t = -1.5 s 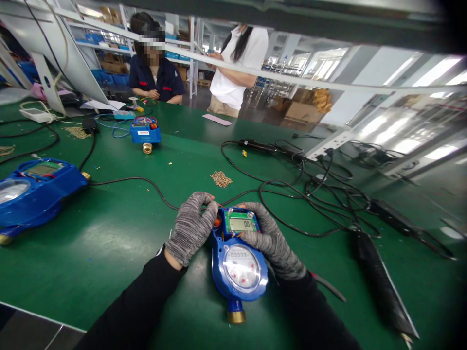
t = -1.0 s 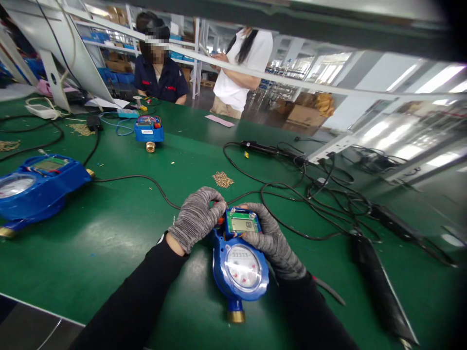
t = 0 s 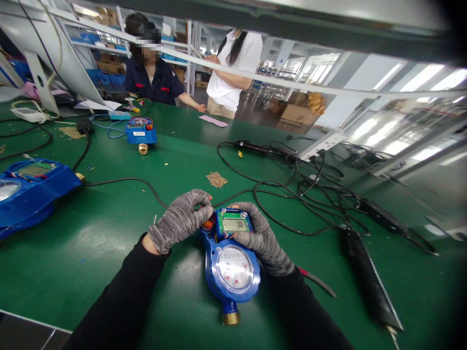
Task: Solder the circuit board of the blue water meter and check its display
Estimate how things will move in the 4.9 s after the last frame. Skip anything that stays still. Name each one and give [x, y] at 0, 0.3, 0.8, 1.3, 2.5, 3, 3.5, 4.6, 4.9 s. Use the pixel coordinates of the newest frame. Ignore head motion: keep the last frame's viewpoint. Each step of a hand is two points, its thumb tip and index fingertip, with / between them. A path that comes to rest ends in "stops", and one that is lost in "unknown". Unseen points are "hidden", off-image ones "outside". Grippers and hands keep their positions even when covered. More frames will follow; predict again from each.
blue water meter with open circuit board: [231, 257] [232, 257] [236, 259] [237, 265] [238, 275] [239, 271] [242, 272] [238, 250] [239, 246]
black corded electric screwdriver: [368, 275] [368, 275] [368, 275] [368, 275] [368, 275] [380, 274] [423, 217] [281, 160] [292, 157]
left hand: [211, 208]/[210, 213] [207, 203]/[207, 205] [208, 232]/[220, 219] [220, 253]/[241, 239] [226, 260]/[244, 247] [226, 249]/[238, 241] [227, 250]/[242, 243] [231, 251]/[238, 246] [236, 243]/[239, 238]
right hand: [235, 238]/[237, 211] [233, 237]/[235, 213] [235, 239]/[237, 213] [237, 246]/[241, 219] [233, 252]/[238, 223] [362, 261]/[376, 258] [466, 215]/[431, 192] [276, 149]/[280, 154] [291, 145]/[295, 150]

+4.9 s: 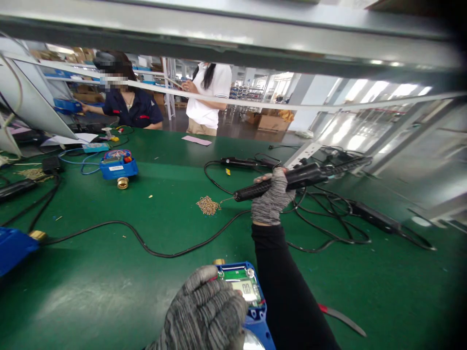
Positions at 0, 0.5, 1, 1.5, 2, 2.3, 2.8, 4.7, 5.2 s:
blue water meter with open circuit board: [247, 321] outside outside outside outside outside outside [239, 328] [239, 328]
black corded electric screwdriver: [281, 182] [420, 228] hidden hidden hidden hidden hidden hidden hidden
small brass screw: [219, 203] [239, 253] outside outside outside outside hidden hidden hidden
left hand: [241, 320]/[244, 304] [244, 328]/[250, 310] [254, 336]/[253, 315] [248, 331]/[258, 323] [247, 332]/[256, 324] [254, 344]/[253, 309] [243, 343]/[256, 312] [205, 212]/[201, 211] [212, 214]/[202, 210]
right hand: [277, 169]/[282, 172] outside unknown

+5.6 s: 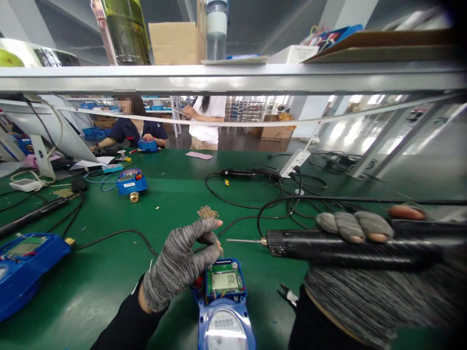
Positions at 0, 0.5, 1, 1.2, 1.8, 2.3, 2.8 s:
blue water meter with open circuit board: [225, 311] [225, 311] [225, 311] [226, 311] [229, 321] [232, 322] [235, 321]
black corded electric screwdriver: [361, 248] [368, 250] [373, 250] [369, 249] [306, 235] [207, 192] [197, 186]
small brass screw: [220, 249] [225, 250] [227, 256] [224, 260] [196, 264] [159, 258] hidden
left hand: [216, 248]/[222, 223] [217, 250]/[228, 227] [220, 255]/[231, 236] [226, 262]/[236, 242] [203, 293]/[200, 266] [202, 300]/[200, 276] [204, 301]/[200, 285]
right hand: outside/[406, 220] outside/[399, 213] outside/[393, 209] [457, 233]/[382, 210] [350, 214]/[313, 202] [198, 176]/[202, 180] [180, 185]/[191, 182]

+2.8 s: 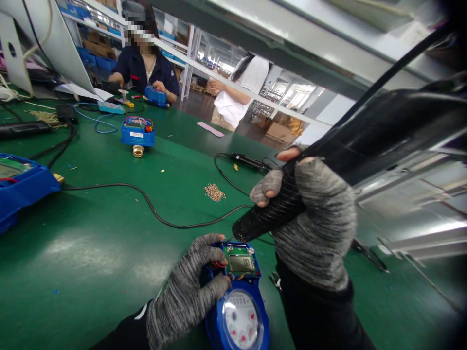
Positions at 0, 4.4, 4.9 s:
blue water meter with open circuit board: [238, 296] [294, 325] [251, 306]
black corded electric screwdriver: [328, 165] [392, 247] [340, 265]
left hand: [223, 278]/[224, 264] [292, 314]/[260, 260] [255, 302]/[240, 256]
right hand: [305, 155]/[288, 155] [417, 234]/[377, 210] unknown

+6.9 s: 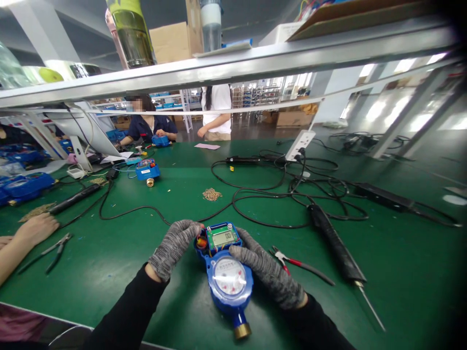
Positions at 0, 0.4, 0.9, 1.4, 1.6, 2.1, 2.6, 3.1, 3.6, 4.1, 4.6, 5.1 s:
left hand: [204, 226]/[204, 227] [199, 231]/[199, 229] [205, 243]/[208, 239] [197, 249]/[198, 236] [197, 249]/[199, 237] [198, 248]/[201, 231] [206, 251]/[209, 246] [218, 252]/[222, 250] [215, 256]/[224, 251] [214, 258]/[225, 254] [214, 257]/[222, 251] [215, 257]/[223, 255]
right hand: [234, 247]/[227, 227] [234, 248]/[227, 227] [235, 250]/[228, 228] [236, 250]/[227, 229] [237, 251]/[227, 229] [235, 252]/[234, 231] [235, 256]/[240, 237] [236, 258]/[244, 234] [234, 262]/[232, 231] stops

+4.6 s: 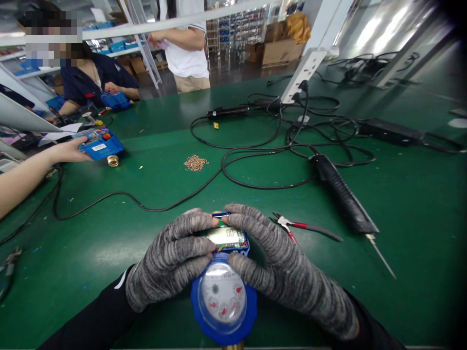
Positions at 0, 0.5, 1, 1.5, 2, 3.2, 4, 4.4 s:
left hand: [206, 257]/[215, 249] [206, 259]/[218, 255] [206, 255]/[216, 249] [211, 245]/[215, 246] [210, 246]/[216, 247] [202, 249]/[216, 252] [203, 247]/[220, 257] [208, 249]/[221, 250]

